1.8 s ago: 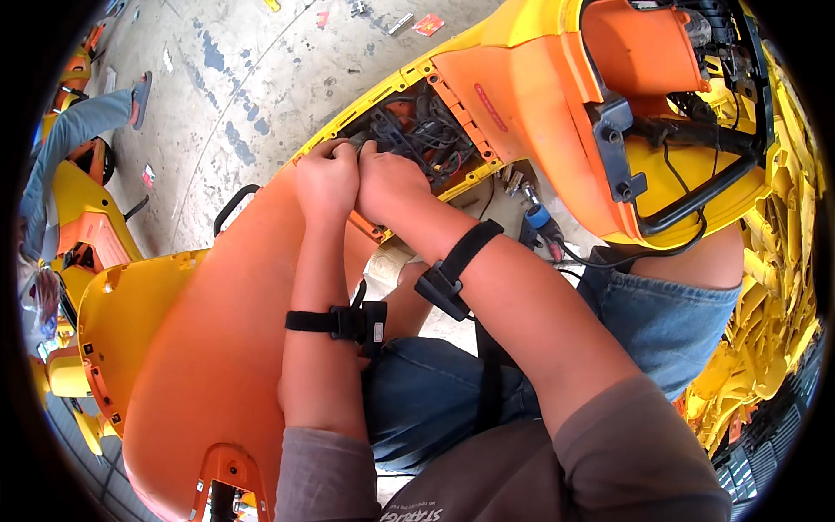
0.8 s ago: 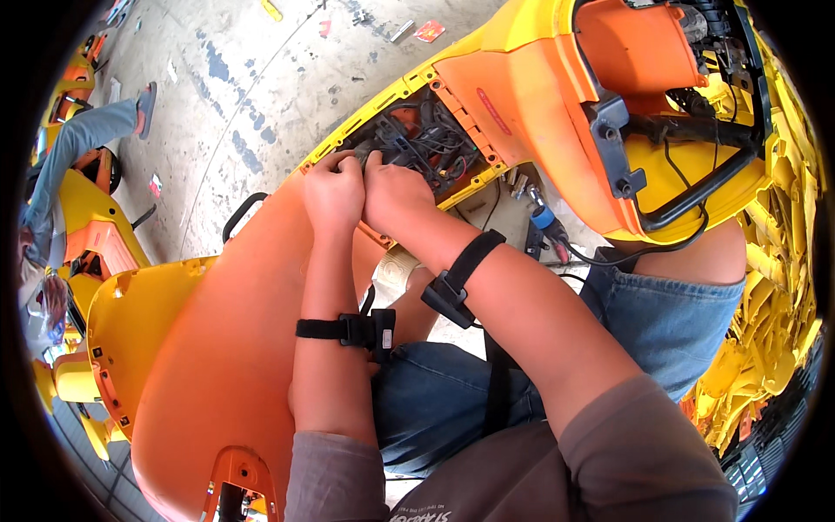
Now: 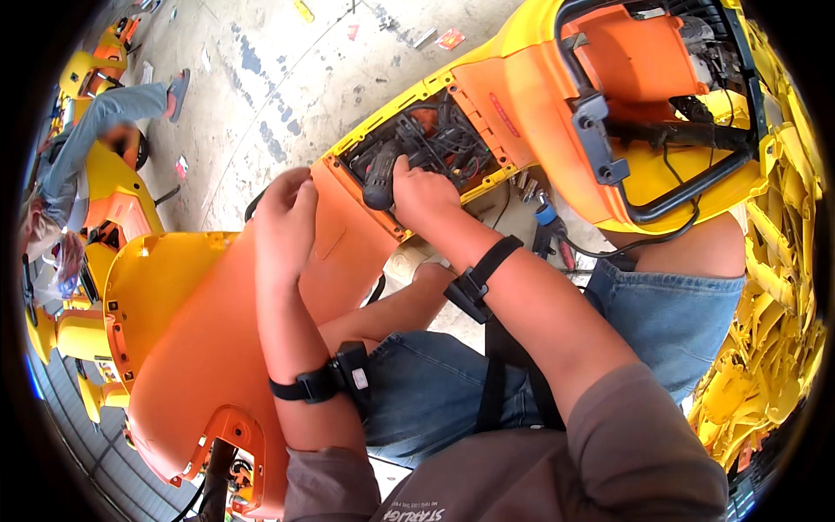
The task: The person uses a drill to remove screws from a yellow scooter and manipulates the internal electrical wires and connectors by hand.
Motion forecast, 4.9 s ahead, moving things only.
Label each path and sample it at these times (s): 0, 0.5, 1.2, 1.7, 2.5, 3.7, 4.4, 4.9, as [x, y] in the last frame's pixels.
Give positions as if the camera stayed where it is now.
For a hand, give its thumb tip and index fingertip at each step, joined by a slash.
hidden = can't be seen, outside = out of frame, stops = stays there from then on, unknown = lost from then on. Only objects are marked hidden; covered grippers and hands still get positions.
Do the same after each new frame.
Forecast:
black cordless drill: [381, 177] [382, 175] [385, 218] [363, 266] [364, 202] [374, 196] stops
small black wired module with round face: hidden hidden hidden hidden hidden hidden [432, 126] [449, 176]
left hand: [308, 178]/[306, 169] [324, 165]/[317, 157] [311, 165]/[309, 158] [303, 150]/[323, 157] [247, 147]/[270, 155] [253, 144]/[275, 154] [266, 138]/[287, 152] [281, 134]/[299, 149]
right hand: [407, 200]/[410, 165] [407, 198]/[409, 163] [420, 223]/[407, 188] [406, 267]/[373, 227] [388, 209]/[364, 184] [444, 121]/[448, 121] [436, 134]/[449, 140] [457, 191]/[462, 169]

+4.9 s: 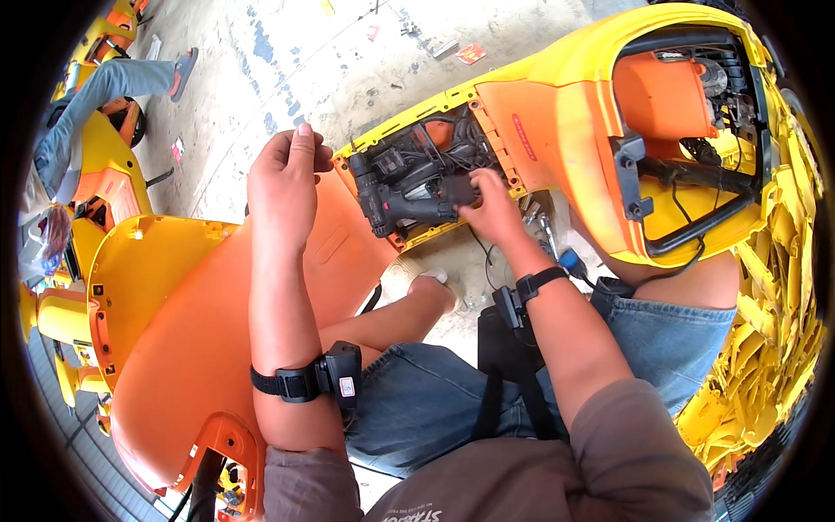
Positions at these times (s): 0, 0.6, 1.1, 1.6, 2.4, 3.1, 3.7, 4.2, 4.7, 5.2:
small black wired module with round face: [458, 191] [454, 204] hidden hidden hidden hidden hidden [495, 199] [461, 181] [445, 230]
left hand: [305, 126]/[320, 145] [335, 133]/[343, 150] [346, 222]/[350, 228] [329, 221]/[335, 230] [322, 234]/[334, 242] [318, 207]/[332, 221] [432, 206]/[447, 221] [346, 227]/[375, 212] [356, 231]/[387, 226] [404, 226]/[426, 228]
right hand: [463, 207]/[471, 185] [469, 219]/[461, 190] [439, 171]/[443, 166] [436, 173]/[441, 165] [417, 196]/[416, 187] [351, 273]/[349, 259] [502, 312]/[489, 290] [494, 189]/[470, 165] [463, 214]/[455, 174] [435, 220]/[445, 204]

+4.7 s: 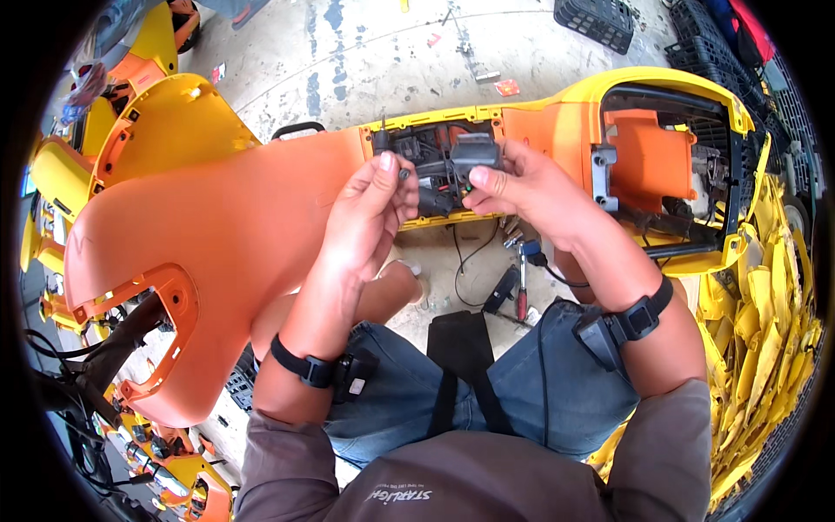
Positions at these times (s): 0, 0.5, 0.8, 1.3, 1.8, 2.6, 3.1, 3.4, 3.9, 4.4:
small black wired module with round face: [475, 154] [451, 186] [447, 180] [447, 176] [441, 168] [428, 161] [411, 156] [432, 160] [415, 148] [415, 152]
left hand: [385, 156]/[409, 164] [422, 167]/[437, 179] [404, 156]/[422, 169] [406, 158]/[423, 167] [399, 151]/[416, 160] [384, 149]/[404, 156] [369, 141]/[390, 150] [392, 148]/[409, 158] [375, 136]/[394, 145] [381, 140]/[397, 151]
right hand: [471, 171]/[469, 154] [448, 170]/[454, 175] [432, 207]/[446, 170] [443, 165]/[441, 170] [425, 165]/[441, 162] [415, 144]/[427, 152] [419, 163]/[420, 148] [416, 158]/[435, 154] [472, 129]/[469, 148] [463, 184]/[468, 135]

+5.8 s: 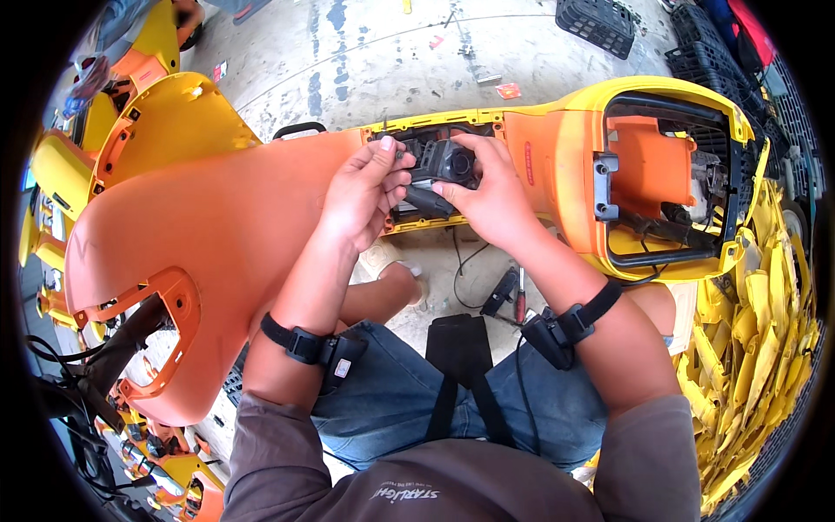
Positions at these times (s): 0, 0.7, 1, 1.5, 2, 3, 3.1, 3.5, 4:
small black wired module with round face: [447, 164] [453, 161] [468, 163] [464, 177] [460, 180] [460, 192] [460, 189] [463, 179] [453, 179]
left hand: [385, 139]/[397, 150] [398, 146]/[411, 157] [406, 151]/[422, 166] [422, 165]/[426, 177] [426, 171]/[426, 180] [412, 160]/[413, 171] [413, 161]/[414, 172] [416, 166]/[416, 172] [422, 178]/[426, 170]
right hand: [440, 189]/[457, 144] [454, 181]/[468, 137] [458, 179]/[467, 137] [446, 173]/[445, 163] [445, 178]/[445, 167] [446, 204]/[466, 200] [446, 206]/[463, 200] [444, 186]/[454, 189] [439, 205]/[462, 161]

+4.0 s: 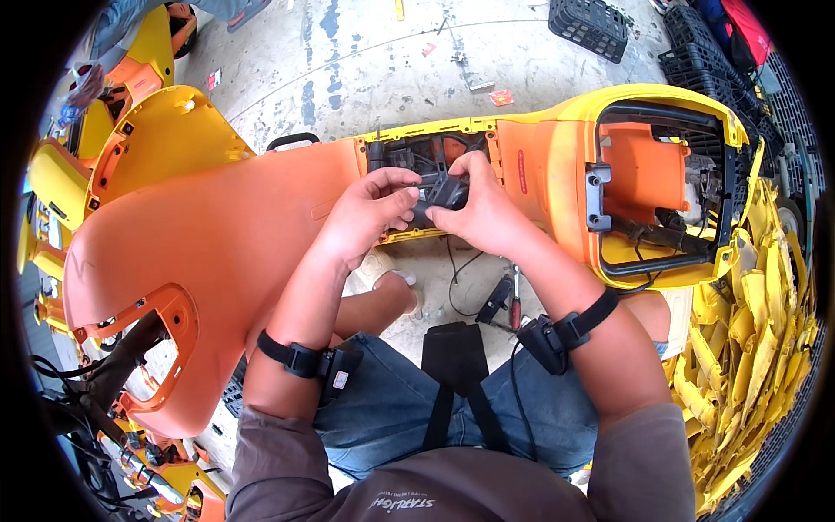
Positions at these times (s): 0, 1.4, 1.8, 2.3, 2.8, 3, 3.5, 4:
right hand: [432, 217]/[455, 173] [444, 203]/[450, 155] [443, 202]/[446, 152] [440, 205]/[441, 155] [438, 211]/[433, 162] [438, 211]/[431, 163] [436, 206]/[441, 156] [444, 201]/[451, 156]

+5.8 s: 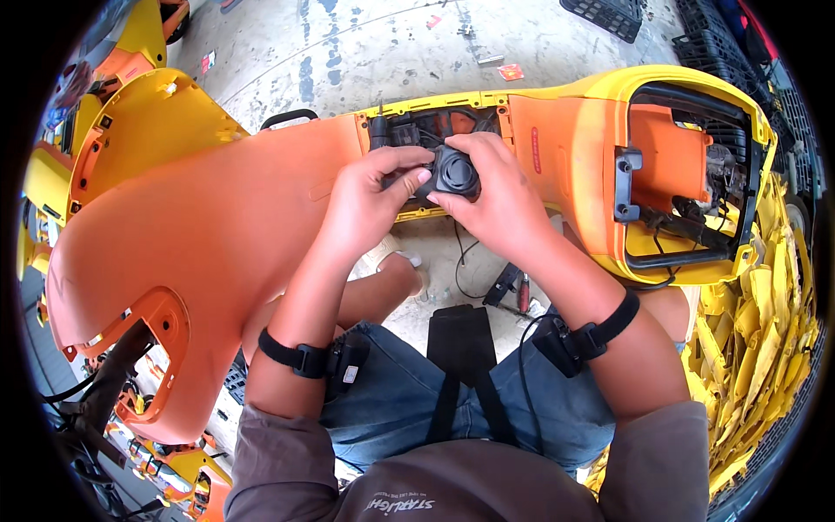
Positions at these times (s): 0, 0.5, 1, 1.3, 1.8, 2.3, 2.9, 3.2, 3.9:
small black wired module with round face: [451, 171] [448, 167] [439, 173] [441, 171] [445, 178] [434, 190] [445, 164] [453, 159] [440, 175]
left hand: [424, 178]/[425, 163] [390, 147]/[391, 140] [438, 173]/[433, 168] [437, 171]/[431, 178] [422, 152]/[425, 186] [397, 134]/[422, 183] [422, 147]/[427, 162] [439, 165]/[443, 173] [431, 152]/[431, 166]
right hand: [440, 198]/[454, 143] [447, 195]/[451, 134] [441, 199]/[441, 141] [439, 199]/[445, 139] [437, 205]/[449, 153] [436, 213]/[434, 159] [435, 189]/[449, 138] [440, 184]/[459, 136] [440, 169]/[442, 171]

